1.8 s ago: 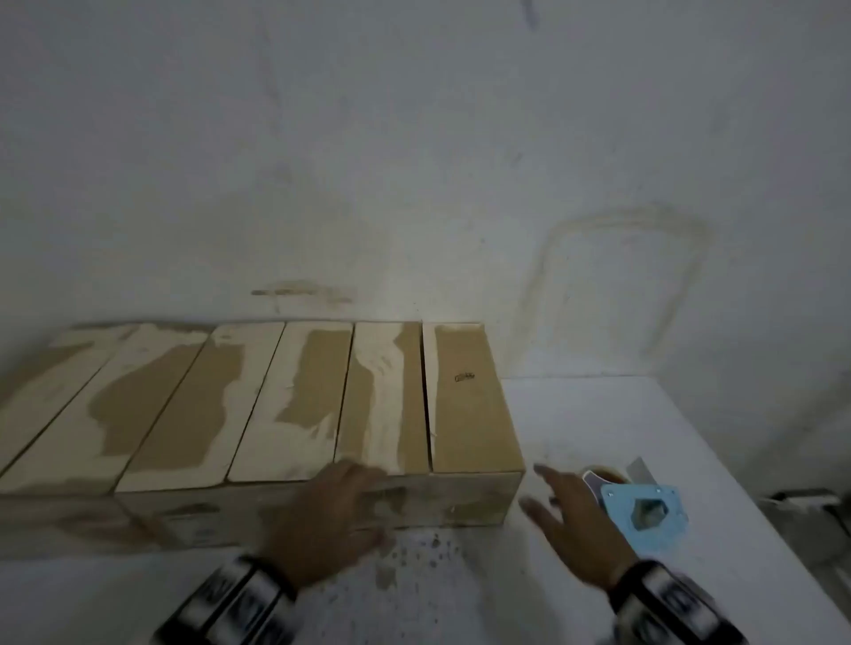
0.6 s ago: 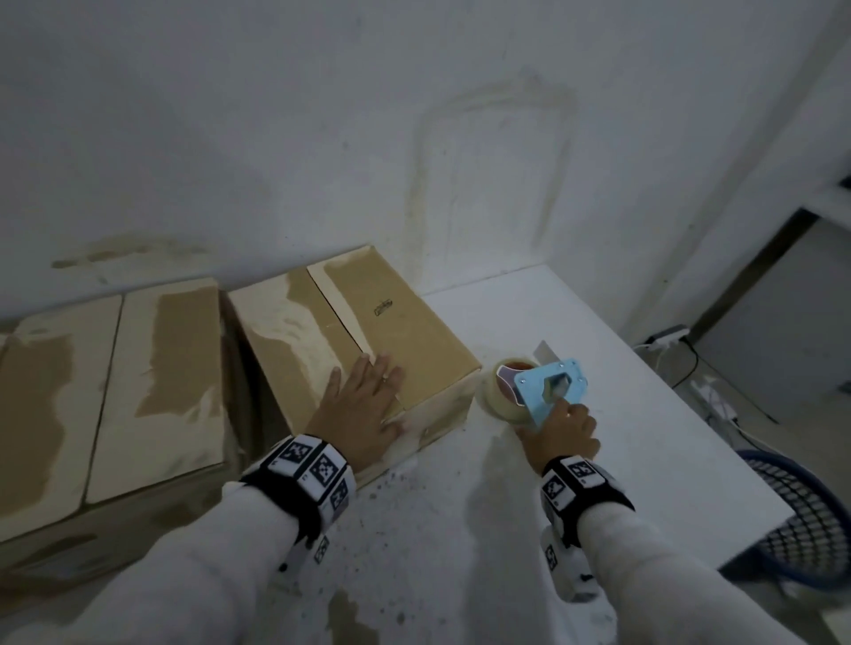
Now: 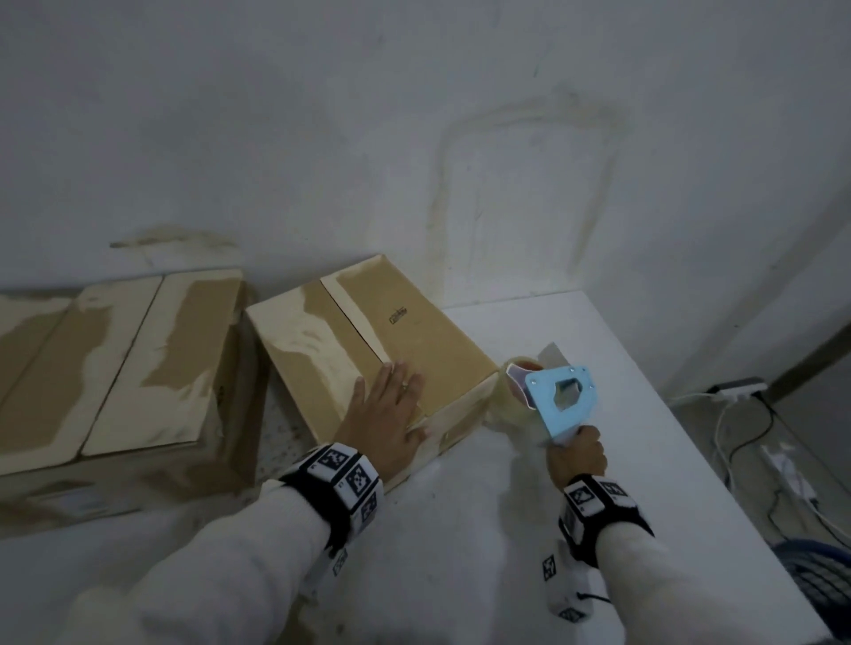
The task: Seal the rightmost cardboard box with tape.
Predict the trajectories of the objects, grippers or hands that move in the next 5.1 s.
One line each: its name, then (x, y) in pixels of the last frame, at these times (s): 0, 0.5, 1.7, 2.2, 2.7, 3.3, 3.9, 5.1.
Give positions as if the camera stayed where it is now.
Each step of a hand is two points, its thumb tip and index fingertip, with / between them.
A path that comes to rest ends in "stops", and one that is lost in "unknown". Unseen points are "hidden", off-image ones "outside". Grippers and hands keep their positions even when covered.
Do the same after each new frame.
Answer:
small brown cardboard box: (372, 362) (397, 374) (422, 399) (422, 399) (422, 399) (419, 410) (411, 396) (389, 369)
blue tape dispenser with clear tape roll: (548, 396) (559, 298) (426, 290) (390, 295) (386, 298) (380, 302) (498, 364) (534, 376)
left hand: (426, 423)/(418, 369) (506, 425)/(478, 377) (307, 295)/(289, 284) (315, 317)/(314, 307) (334, 312)/(325, 325) (345, 334)/(345, 317) (351, 335)/(336, 309) (458, 421)/(411, 356)
right hand: (555, 446)/(574, 443) (537, 365)/(548, 361) (437, 353)/(448, 350) (412, 348)/(426, 350) (410, 351)/(428, 355) (422, 356)/(425, 353) (521, 432)/(526, 423) (547, 437)/(555, 433)

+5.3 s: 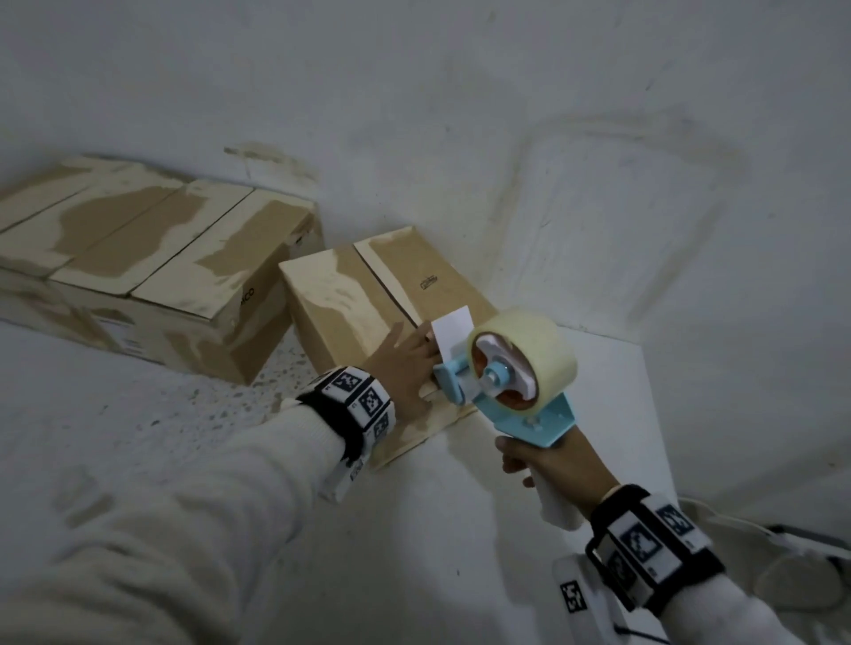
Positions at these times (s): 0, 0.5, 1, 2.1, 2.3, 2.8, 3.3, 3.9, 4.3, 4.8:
small brown cardboard box: (383, 326) (392, 325) (397, 319) (390, 317) (403, 326) (405, 355) (404, 338) stops
blue tape dispenser with clear tape roll: (513, 380) (520, 385) (528, 419) (565, 395) (547, 368) (468, 315) (434, 306) (407, 327) (428, 354) (438, 368)
left hand: (436, 398)/(458, 342) (435, 400)/(458, 360) (463, 375)/(458, 334) (469, 382)/(457, 328) (450, 415)/(455, 354) (393, 356)/(412, 331) (352, 266)/(383, 311) (318, 301)/(317, 291) (291, 306)/(273, 289) (299, 320)/(296, 320)
right hand: (500, 448)/(509, 439) (515, 455)/(534, 453) (514, 488)/(531, 488) (530, 469)/(547, 480) (524, 448)/(542, 450) (455, 402)/(467, 399) (422, 389)/(434, 384) (402, 399)/(415, 401) (421, 420)/(422, 424) (430, 433)/(430, 426)

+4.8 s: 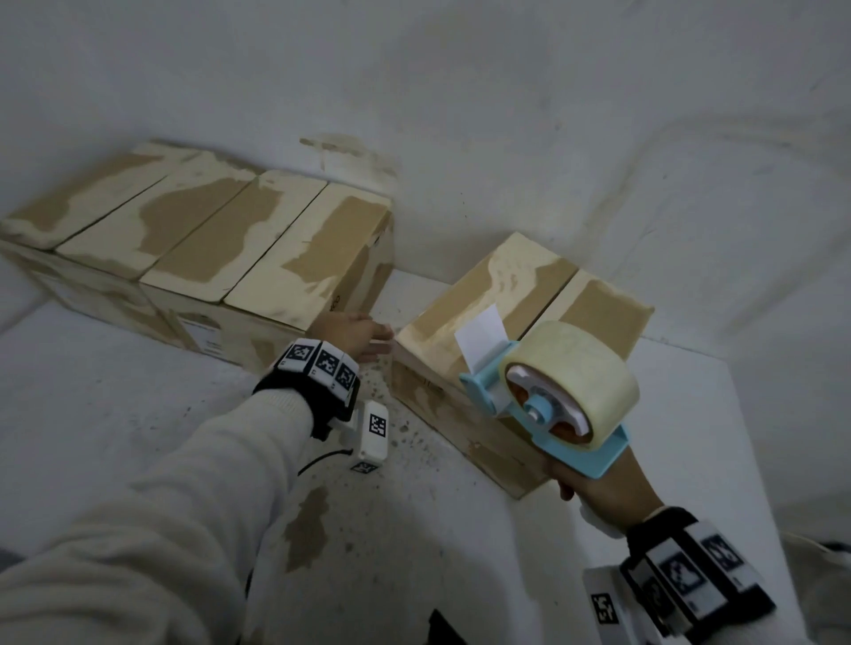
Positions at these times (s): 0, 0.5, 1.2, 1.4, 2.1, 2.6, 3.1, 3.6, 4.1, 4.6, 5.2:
small brown cardboard box: (516, 356) (516, 356) (535, 359) (538, 356) (536, 360) (537, 363) (537, 358) (533, 355) (526, 354) (496, 384) (508, 406)
blue tape dispenser with clear tape roll: (556, 399) (545, 404) (594, 431) (631, 466) (637, 468) (674, 514) (658, 500) (632, 489) (663, 496) (672, 401) (712, 344)
left hand: (389, 331)/(381, 329) (401, 316)/(389, 309) (483, 389)/(433, 317) (489, 392)/(435, 318) (533, 436)/(518, 372) (559, 454)/(518, 372) (562, 453)/(531, 395) (545, 449)/(525, 399) (562, 458)/(529, 400) (447, 483)/(475, 409) (596, 328)/(579, 344)
right hand: (544, 467)/(556, 466) (539, 469)/(549, 466) (618, 522)/(631, 517) (651, 555)/(665, 548) (666, 559)/(687, 562) (700, 602)/(719, 602) (664, 586)/(680, 573) (631, 577)/(654, 582) (645, 586)/(681, 599) (639, 491)/(657, 506) (651, 425)/(679, 444)

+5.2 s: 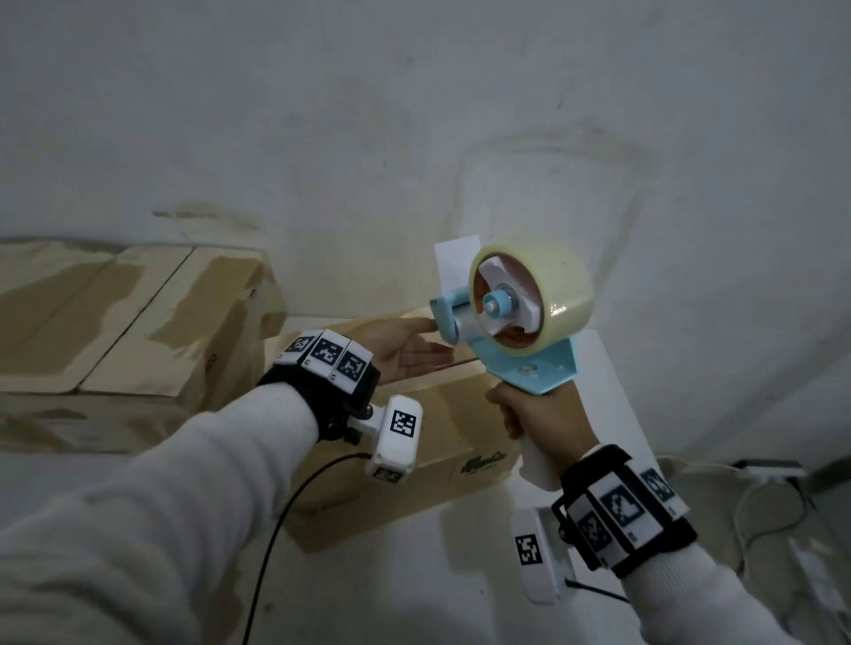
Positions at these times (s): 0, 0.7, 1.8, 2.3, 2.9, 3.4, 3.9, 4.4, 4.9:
small brown cardboard box: (396, 419) (396, 419) (396, 419) (396, 419) (408, 415) (389, 401) (378, 372) (376, 371) (384, 368)
blue tape dispenser with clear tape roll: (516, 317) (541, 353) (520, 322) (513, 316) (561, 380) (557, 399) (528, 346) (580, 408) (595, 419)
left hand: (440, 326)/(438, 344) (457, 280)/(442, 262) (453, 298)/(444, 298) (457, 309)/(459, 307) (468, 338)/(459, 304) (492, 467)/(489, 364) (487, 408)/(488, 342) (475, 417)/(479, 342) (482, 408)/(510, 377)
right hand: (492, 397)/(509, 407) (512, 427)/(526, 432) (498, 385)/(510, 386) (498, 380)/(503, 377) (547, 460)/(560, 465) (541, 471)/(549, 469) (524, 418)/(527, 416) (571, 500)/(586, 507) (576, 506)/(590, 509)

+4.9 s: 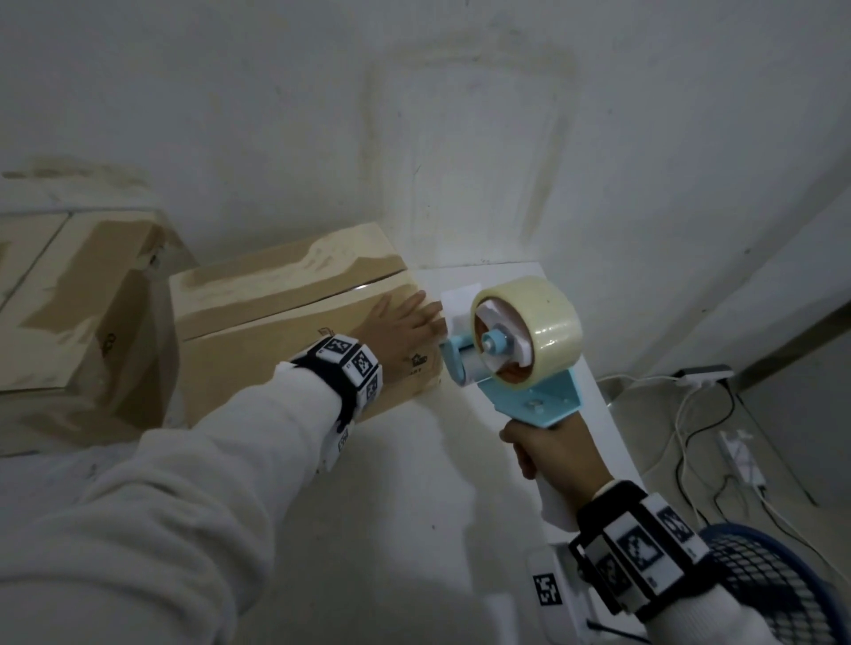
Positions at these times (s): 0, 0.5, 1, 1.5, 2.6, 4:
small brown cardboard box: (306, 326) (306, 324) (303, 318) (301, 325) (306, 317) (289, 331)
blue tape dispenser with clear tape roll: (519, 351) (503, 361) (502, 365) (498, 435) (407, 483) (407, 483)
left hand: (416, 354)/(444, 319) (432, 328)/(429, 294) (439, 329)/(425, 291) (447, 336)/(425, 290) (326, 337)/(305, 292) (224, 332)/(217, 301)
right hand: (507, 438)/(518, 440) (487, 441)/(501, 445) (468, 444)/(481, 438) (505, 488)/(511, 473) (422, 377)/(418, 368) (427, 317)/(434, 306)

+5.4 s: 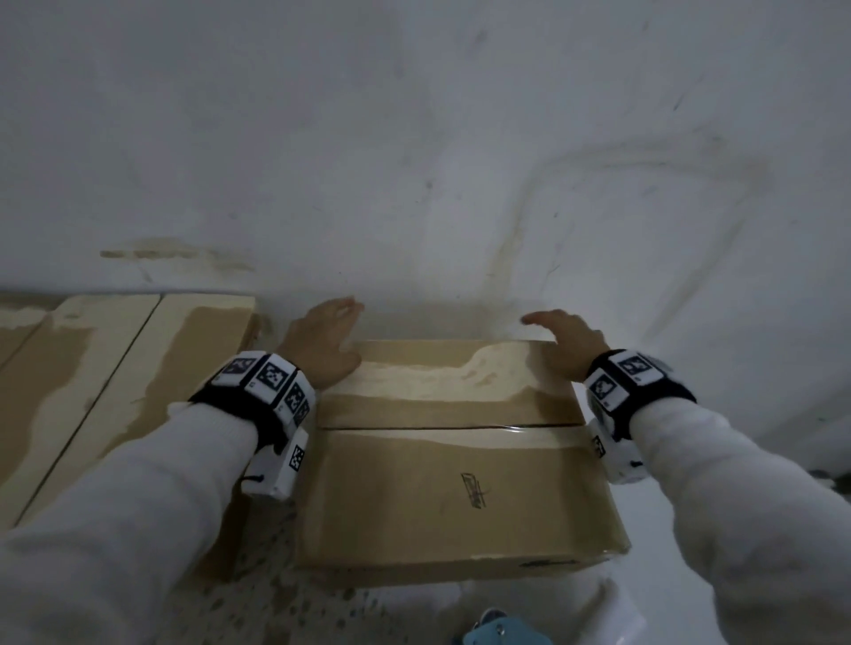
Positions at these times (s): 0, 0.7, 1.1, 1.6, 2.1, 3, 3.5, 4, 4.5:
small brown cardboard box: (455, 459) (460, 454) (460, 456) (459, 471) (451, 427) (448, 435) (452, 437) stops
left hand: (364, 352)/(359, 306) (356, 373)/(332, 343) (353, 376)/(328, 345) (357, 446)/(340, 411) (348, 392)/(355, 378) (318, 500)/(309, 463) (304, 494)/(300, 501) (305, 500)/(296, 488) (303, 471)/(328, 509)
right hand: (536, 347)/(524, 322) (553, 353)/(558, 371) (542, 369)/(561, 347) (569, 460)/(557, 436) (571, 405)/(550, 403) (585, 499)/(590, 482) (594, 509)/(602, 525) (594, 509)/(588, 513) (618, 484)/(593, 514)

